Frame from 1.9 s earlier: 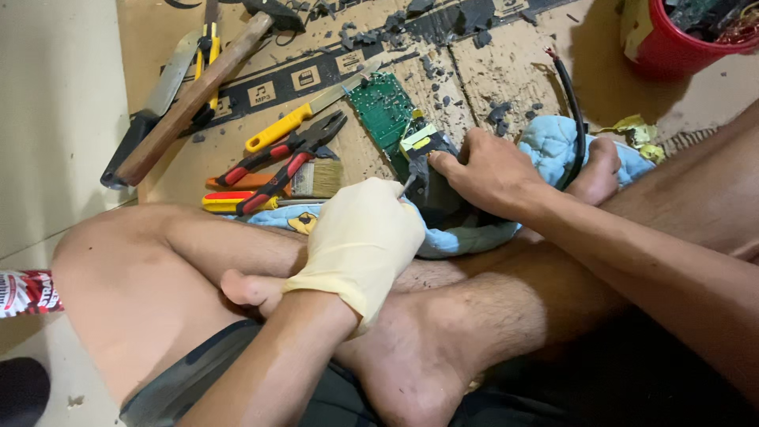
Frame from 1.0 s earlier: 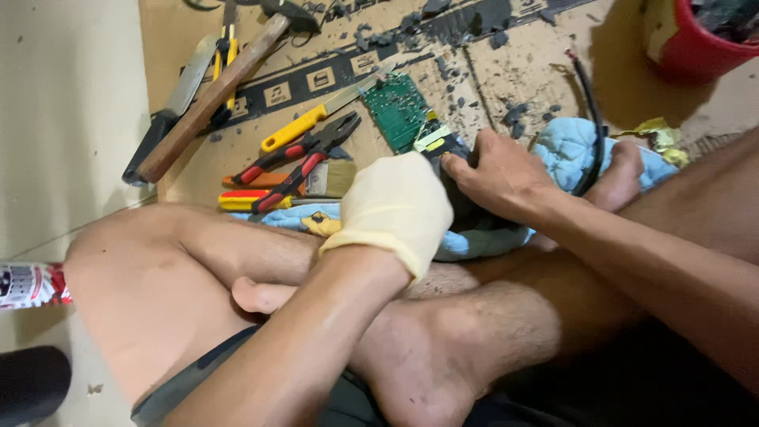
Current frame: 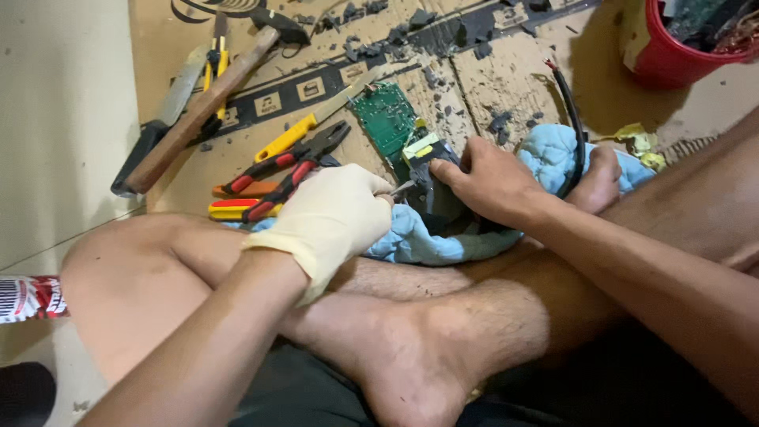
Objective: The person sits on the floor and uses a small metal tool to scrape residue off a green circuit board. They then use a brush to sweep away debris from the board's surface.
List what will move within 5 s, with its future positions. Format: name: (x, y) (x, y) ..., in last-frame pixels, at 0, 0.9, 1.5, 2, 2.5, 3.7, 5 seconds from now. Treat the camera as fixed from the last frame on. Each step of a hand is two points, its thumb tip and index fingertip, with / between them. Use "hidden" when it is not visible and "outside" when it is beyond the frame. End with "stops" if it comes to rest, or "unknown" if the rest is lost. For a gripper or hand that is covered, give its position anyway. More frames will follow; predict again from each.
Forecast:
left hand: (381, 203)/(399, 203) (384, 200)/(402, 188) (377, 208)/(396, 196) (418, 181)/(418, 179) (419, 195)/(415, 195) (401, 212)/(401, 215) (381, 156)/(393, 172)
right hand: (436, 156)/(462, 171) (435, 159)/(462, 170) (437, 157)/(464, 168) (438, 162)/(464, 166) (428, 166)/(463, 172) (425, 165)/(462, 163) (438, 212)/(458, 162)

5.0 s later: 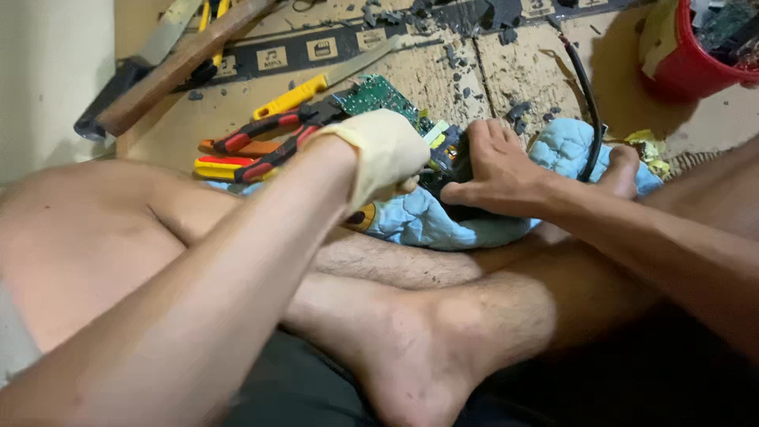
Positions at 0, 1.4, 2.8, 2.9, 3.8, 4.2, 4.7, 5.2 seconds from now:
green circuit board with dark coating and cable: (432, 138) (437, 123) (453, 120) (439, 118) (449, 117) (439, 130) (423, 132) (432, 142)
small metal flathead screwdriver: hidden hidden hidden hidden hidden (382, 128) (377, 148) (405, 140)
left hand: (399, 126)/(409, 145) (427, 191)/(434, 201) (432, 127)/(420, 138) (420, 147)/(406, 159) (406, 143)/(385, 158) (347, 138)/(348, 167) (349, 166)/(357, 162) (378, 157)/(383, 155)
right hand: (444, 196)/(470, 147) (429, 183)/(480, 138) (444, 167)/(478, 142) (428, 170)/(485, 140) (420, 177)/(482, 142) (471, 174)/(494, 105) (484, 164)/(472, 104) (463, 164)/(481, 134)

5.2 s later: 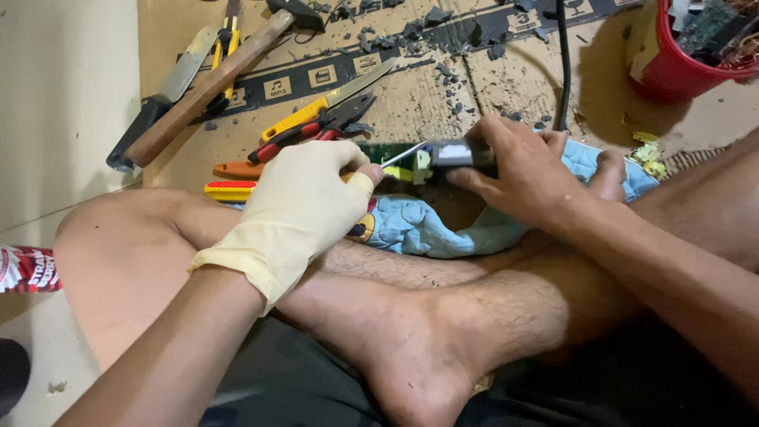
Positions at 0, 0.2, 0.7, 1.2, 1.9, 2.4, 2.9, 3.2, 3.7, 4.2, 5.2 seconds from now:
green circuit board with dark coating and cable: (425, 158) (423, 159) (416, 146) (411, 150) (409, 151) (412, 144) (410, 149) (415, 141) (423, 131) (426, 128) (475, 74)
small metal flathead screwdriver: (394, 159) (396, 179) (414, 164) (410, 175) (411, 176) (407, 170) (404, 165) (424, 153) (434, 149) (414, 152) (423, 145)
left hand: (369, 176)/(375, 173) (387, 193)/(384, 185) (402, 177)/(407, 185) (389, 189)/(409, 189) (381, 189)/(409, 203) (443, 206)/(454, 220) (384, 172)/(392, 187) (413, 163)/(417, 182) (439, 164)/(445, 167) (402, 167)/(410, 158) (408, 157)/(406, 178)
right hand: (455, 177)/(471, 147) (453, 184)/(472, 152) (442, 180)/(467, 151) (440, 187)/(463, 162) (434, 190)/(460, 164) (437, 184)/(460, 161) (436, 185)/(461, 164) (440, 180)/(464, 157) (440, 170)/(468, 152) (436, 171)/(474, 151) (476, 114)/(516, 112)

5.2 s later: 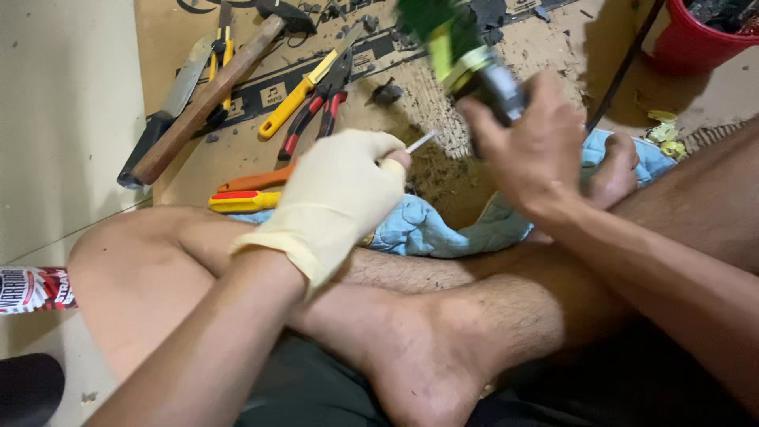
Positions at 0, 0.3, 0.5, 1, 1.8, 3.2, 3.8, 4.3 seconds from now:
green circuit board with dark coating and cable: (467, 65) (468, 91) (464, 98) (454, 97) (445, 105) (445, 99) (440, 92) (418, 135)
small metal flathead screwdriver: (415, 145) (433, 148) (440, 148) (443, 145) hidden hidden hidden (410, 173)
left hand: (399, 159)/(401, 180) (417, 168)/(419, 189) (426, 171)/(435, 171) (426, 186)/(435, 152) (453, 201)/(439, 163) (449, 185)/(456, 156) (466, 175)/(468, 158) (395, 211)/(408, 181)
right hand: (471, 107)/(514, 101) (460, 136)/(504, 130) (450, 158)/(492, 142) (433, 178)/(468, 111) (423, 169)/(471, 109) (451, 160)/(476, 137) (458, 140)/(483, 134) (446, 208)/(455, 122)

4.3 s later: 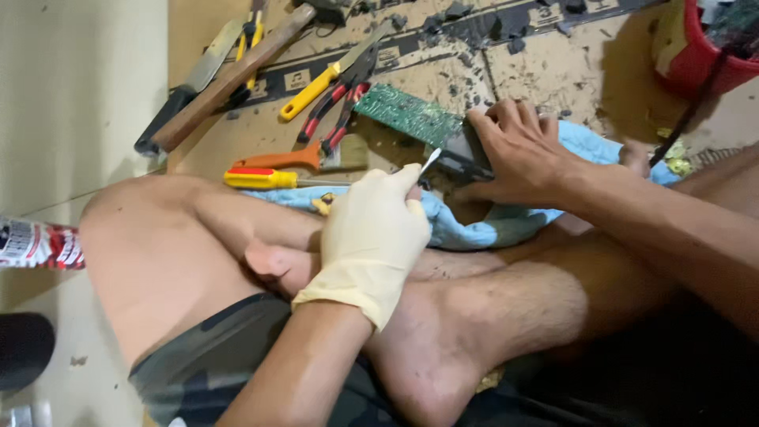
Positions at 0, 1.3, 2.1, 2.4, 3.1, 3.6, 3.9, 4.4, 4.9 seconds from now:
green circuit board with dark coating and cable: (436, 130) (428, 147) (427, 148) (427, 145) (424, 143) (427, 137) (430, 139) (431, 133) (435, 127)
small metal flathead screwdriver: (428, 163) (418, 179) (424, 176) (431, 173) (429, 174) (421, 168) (440, 171) (443, 165) (447, 151)
left hand: (411, 197)/(425, 171) (382, 199)/(409, 185) (402, 196)/(419, 182) (394, 204)/(420, 176) (397, 200)/(417, 180) (401, 189)/(415, 185) (419, 198)/(442, 183) (424, 211)/(435, 175) (436, 194)/(445, 161)
right hand: (457, 203)/(473, 122) (457, 204)/(475, 134) (459, 202)/(476, 139) (459, 201)/(476, 139) (460, 199)/(479, 142) (450, 194)/(486, 136) (451, 193)/(493, 140) (460, 189)/(493, 142) (457, 186)/(494, 140)

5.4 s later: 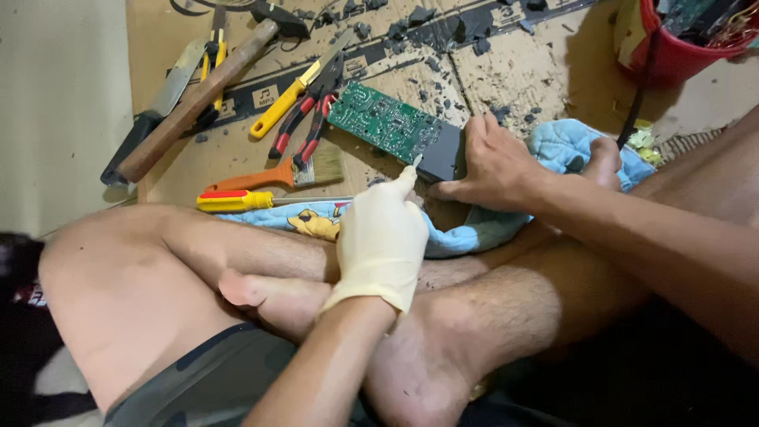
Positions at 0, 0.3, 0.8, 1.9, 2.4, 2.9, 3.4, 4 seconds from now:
green circuit board with dark coating and cable: (406, 133) (410, 129) (419, 119) (403, 136) (407, 128) (413, 119) stops
small metal flathead screwdriver: (416, 163) (416, 163) (425, 155) (417, 166) (421, 158) (424, 145) (416, 156) (417, 152)
left hand: (400, 200)/(415, 169) (405, 201)/(416, 172) (421, 197)/(425, 166) (393, 206)/(413, 175) (419, 175)/(426, 161) (414, 172)/(423, 149) (406, 185)/(416, 162) (389, 188)/(415, 160)
right hand: (432, 193)/(469, 144) (431, 186)/(474, 142) (421, 178)/(478, 146) (436, 189)/(467, 142) (436, 184)/(471, 141) (419, 183)/(473, 140) stops

